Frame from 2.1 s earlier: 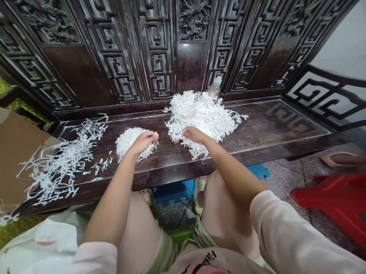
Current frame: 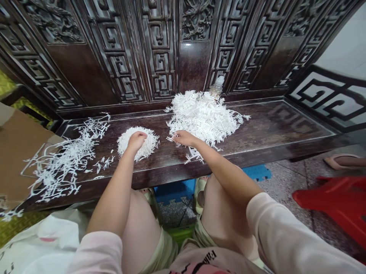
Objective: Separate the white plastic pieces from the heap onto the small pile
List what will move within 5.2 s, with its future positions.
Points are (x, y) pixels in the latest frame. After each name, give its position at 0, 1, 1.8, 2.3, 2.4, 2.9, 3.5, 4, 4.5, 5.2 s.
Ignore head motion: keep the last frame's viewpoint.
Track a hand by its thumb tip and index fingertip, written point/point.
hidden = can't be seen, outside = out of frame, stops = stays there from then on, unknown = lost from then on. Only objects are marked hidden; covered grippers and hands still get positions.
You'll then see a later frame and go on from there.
left hand: (147, 136)/(147, 136) (171, 140)/(168, 147) (140, 137)/(139, 139) (134, 137)/(129, 137) (133, 136)/(131, 139) (177, 146)/(172, 128) (171, 136)/(169, 137) (168, 134)/(166, 136) (166, 130)/(165, 135) (134, 137)/(134, 142)
right hand: (173, 138)/(174, 141) (171, 140)/(171, 141) (170, 137)/(170, 138) (172, 135)/(175, 137) (172, 134)/(175, 136) (174, 129)/(175, 129) (172, 131)/(171, 130) (168, 138)/(170, 139) (168, 139)/(169, 140) (171, 139)/(173, 143)

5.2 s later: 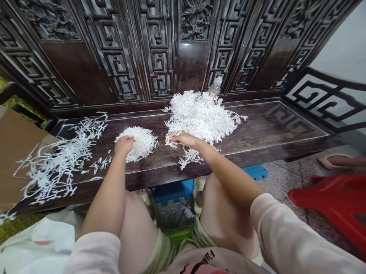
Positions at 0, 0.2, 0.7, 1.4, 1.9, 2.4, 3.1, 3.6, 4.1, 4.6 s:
left hand: (132, 136)/(132, 142) (137, 138)/(136, 138) (162, 133)/(165, 134) (167, 133)/(165, 143) (168, 133)/(165, 140) (171, 133)/(166, 140) (141, 138)/(140, 141) (143, 135)/(136, 135) (166, 135)/(166, 140) (168, 136)/(167, 144)

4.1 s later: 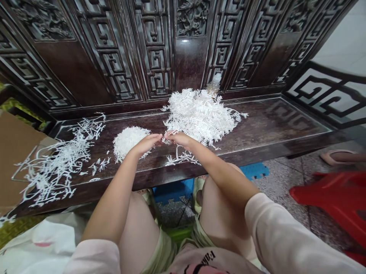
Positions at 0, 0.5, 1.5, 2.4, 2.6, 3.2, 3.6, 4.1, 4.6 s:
white branched plastic sprig: (177, 150) (178, 150) (183, 145) (181, 148) stops
left hand: (164, 135)/(164, 140) (166, 136)/(165, 144) (161, 133)/(156, 140) (139, 136)/(133, 132) (159, 134)/(159, 138) (171, 140)/(169, 145) (176, 139)/(173, 143) (137, 135)/(136, 136) (140, 136)/(138, 136)
right hand: (165, 137)/(166, 138) (165, 137)/(166, 140) (176, 130)/(177, 130) (170, 135)/(171, 136) (168, 134)/(169, 136) (169, 133)/(171, 135) (173, 131)/(172, 131) (168, 134)/(172, 134) (167, 135)/(171, 136)

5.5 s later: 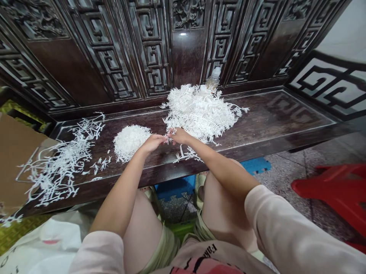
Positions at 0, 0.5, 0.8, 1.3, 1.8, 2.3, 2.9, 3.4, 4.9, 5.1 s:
white branched plastic sprig: (181, 147) (191, 141) (183, 142) (180, 145) (180, 146) (189, 141) (179, 147) stops
left hand: (169, 137)/(167, 142) (183, 148)/(180, 154) (144, 134)/(140, 140) (159, 132)/(159, 136) (169, 138)/(168, 143) (184, 151)/(182, 154) (136, 136)/(127, 132) (168, 136)/(166, 136) (166, 134)/(167, 138) (166, 134)/(167, 136)
right hand: (167, 135)/(169, 137) (187, 123)/(187, 123) (172, 126)/(176, 128) (167, 130)/(170, 132) (165, 133)/(168, 134) (180, 124)/(181, 125) (165, 135)/(167, 136) (165, 132)/(169, 133) (168, 137)/(165, 132) (168, 136)/(164, 133)

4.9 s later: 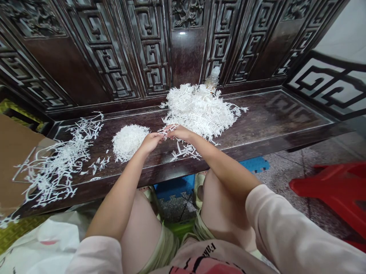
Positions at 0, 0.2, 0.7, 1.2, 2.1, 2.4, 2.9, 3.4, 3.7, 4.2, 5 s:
left hand: (165, 134)/(166, 137) (165, 133)/(166, 136) (167, 133)/(164, 137) (167, 133)/(164, 138) (134, 139)/(132, 140) (135, 135)/(128, 131) (168, 136)/(165, 136) (166, 131)/(167, 135) (168, 134)/(167, 136) (167, 133)/(167, 137) (163, 136)/(161, 139)

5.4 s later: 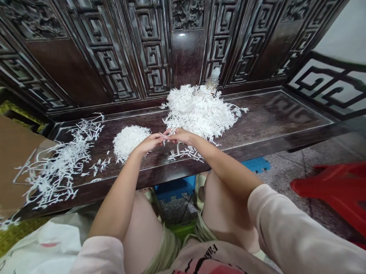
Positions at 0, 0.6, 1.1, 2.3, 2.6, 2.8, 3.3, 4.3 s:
left hand: (167, 138)/(166, 140) (161, 138)/(160, 138) (164, 138)/(163, 140) (165, 139)/(164, 142) (130, 134)/(130, 135) (131, 134)/(130, 135) (171, 138)/(171, 136) (127, 132)/(126, 130)
right hand: (164, 139)/(163, 137) (166, 138)/(167, 139) (171, 134)/(170, 137) unknown

